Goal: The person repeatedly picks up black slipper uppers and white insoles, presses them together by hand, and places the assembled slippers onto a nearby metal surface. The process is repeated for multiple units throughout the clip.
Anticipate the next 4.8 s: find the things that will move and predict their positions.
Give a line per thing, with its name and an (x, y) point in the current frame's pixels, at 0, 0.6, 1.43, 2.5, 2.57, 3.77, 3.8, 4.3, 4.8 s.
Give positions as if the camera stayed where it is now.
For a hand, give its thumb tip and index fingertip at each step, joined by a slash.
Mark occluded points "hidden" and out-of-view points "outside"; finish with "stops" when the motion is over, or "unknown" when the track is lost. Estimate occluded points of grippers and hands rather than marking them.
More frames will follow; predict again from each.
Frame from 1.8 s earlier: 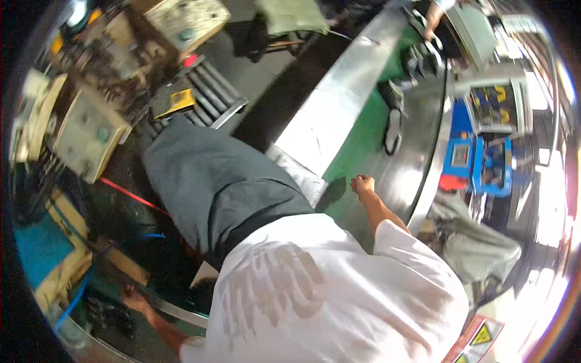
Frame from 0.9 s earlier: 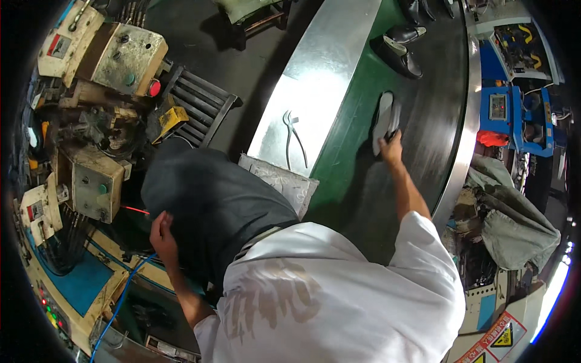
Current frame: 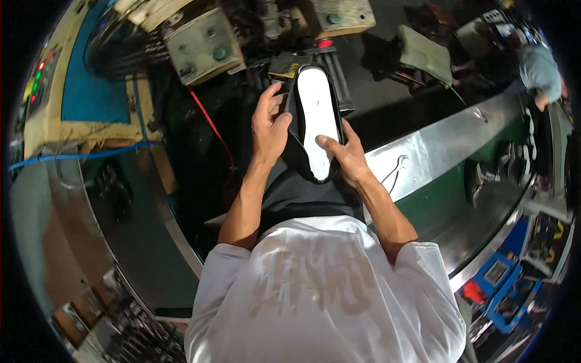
black slipper with white insole: (316, 123) (290, 145) (300, 146) (319, 147) (319, 147) (329, 122) (333, 118) outside outside
black slipper with white insole: hidden hidden hidden hidden hidden outside outside outside (210, 32)
left hand: (291, 115)/(280, 83) (278, 119)/(281, 98) (288, 140)/(299, 113) (299, 116)/(304, 98) (303, 119)/(307, 100) (310, 136)/(305, 129) (303, 126)/(301, 121) outside (170, 39)/(230, 26)
right hand: (321, 140)/(330, 118) (287, 135)/(294, 104) (303, 142)/(291, 105) (312, 124)/(307, 102) (311, 125)/(307, 102) (332, 174)/(329, 138) (333, 172)/(331, 137) (353, 75)/(347, 35) (270, 1)/outside

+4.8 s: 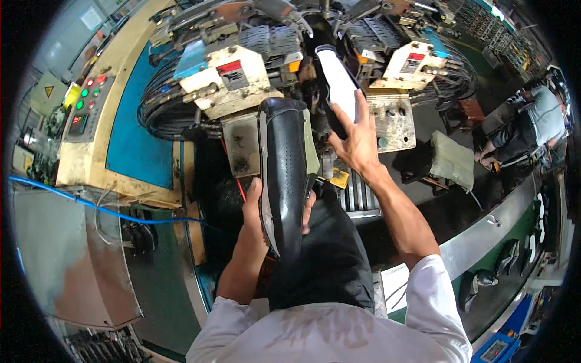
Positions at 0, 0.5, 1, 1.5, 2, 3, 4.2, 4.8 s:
black slipper with white insole: (338, 89) (335, 94) (326, 57) (309, 57) (314, 56) (327, 55) stops
black slipper with white insole: (286, 177) (277, 222) (293, 225) (295, 216) (304, 213) (270, 256) hidden hidden
left hand: (248, 175)/(305, 178) (252, 223)/(294, 218) (275, 216)/(304, 222) (280, 205)/(303, 212) (293, 216)/(294, 196) (264, 265)/(256, 246) (194, 226)/(191, 219) (286, 248)/(291, 244)
right hand: (336, 134)/(335, 102) (320, 139)/(323, 106) (309, 93)/(312, 66) (303, 71)/(307, 47) (324, 137)/(321, 119) (284, 253)/(280, 255) (409, 309)/(406, 308) (444, 308)/(456, 308)

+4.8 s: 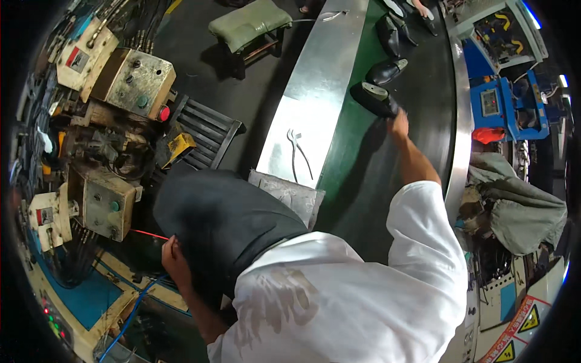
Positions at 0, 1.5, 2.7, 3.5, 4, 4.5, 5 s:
black slipper with white insole: (375, 100) (181, 183) (190, 234) (186, 239) (193, 233) (207, 222) (210, 217)
left hand: (174, 244)/(174, 237) (188, 189)/(184, 173) (166, 222)/(160, 201) (165, 233)/(163, 210) (173, 219)/(168, 197) (182, 194)/(172, 179) (182, 202)/(179, 187)
right hand: (385, 119)/(397, 107) (201, 190)/(206, 155) (181, 228)/(171, 196) (176, 225)/(166, 198) (180, 220)/(164, 201) (184, 209)/(177, 189) (188, 202)/(179, 186)

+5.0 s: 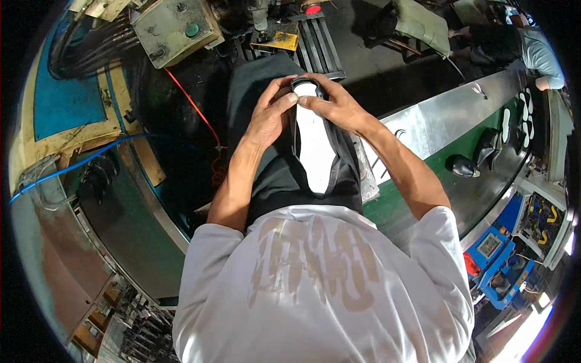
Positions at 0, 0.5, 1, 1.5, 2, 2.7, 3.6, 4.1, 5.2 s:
black slipper with white insole: outside outside outside outside outside (175, 89) (243, 53) (245, 42) (282, 76)
black slipper with white insole: (315, 136) (313, 136) (314, 125) (349, 78) outside outside outside hidden hidden
left hand: (295, 96)/(297, 80) (299, 98)/(298, 84) (306, 148)/(290, 123) outside outside (162, 126)/(172, 90) (218, 56)/(231, 48) (215, 44)/(234, 34) (286, 131)/(245, 77)
right hand: (302, 101)/(299, 79) (315, 96)/(312, 82) (320, 177)/(327, 129) (349, 139)/(351, 95) outside outside outside outside (289, 79)/(282, 64)

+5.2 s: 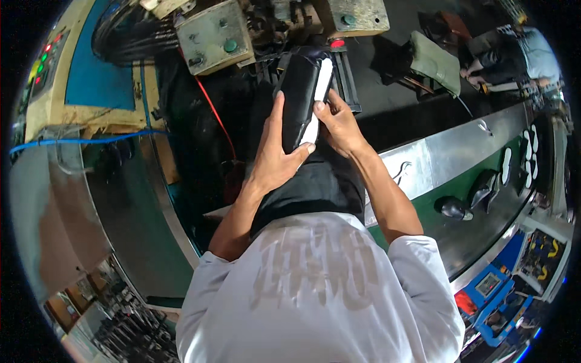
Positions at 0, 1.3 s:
black slipper with white insole: (307, 100) (126, 205)
left hand: (305, 147)/(278, 95) (161, 195)/(155, 187)
right hand: (314, 101)/(309, 89) (413, 153)/(410, 153)

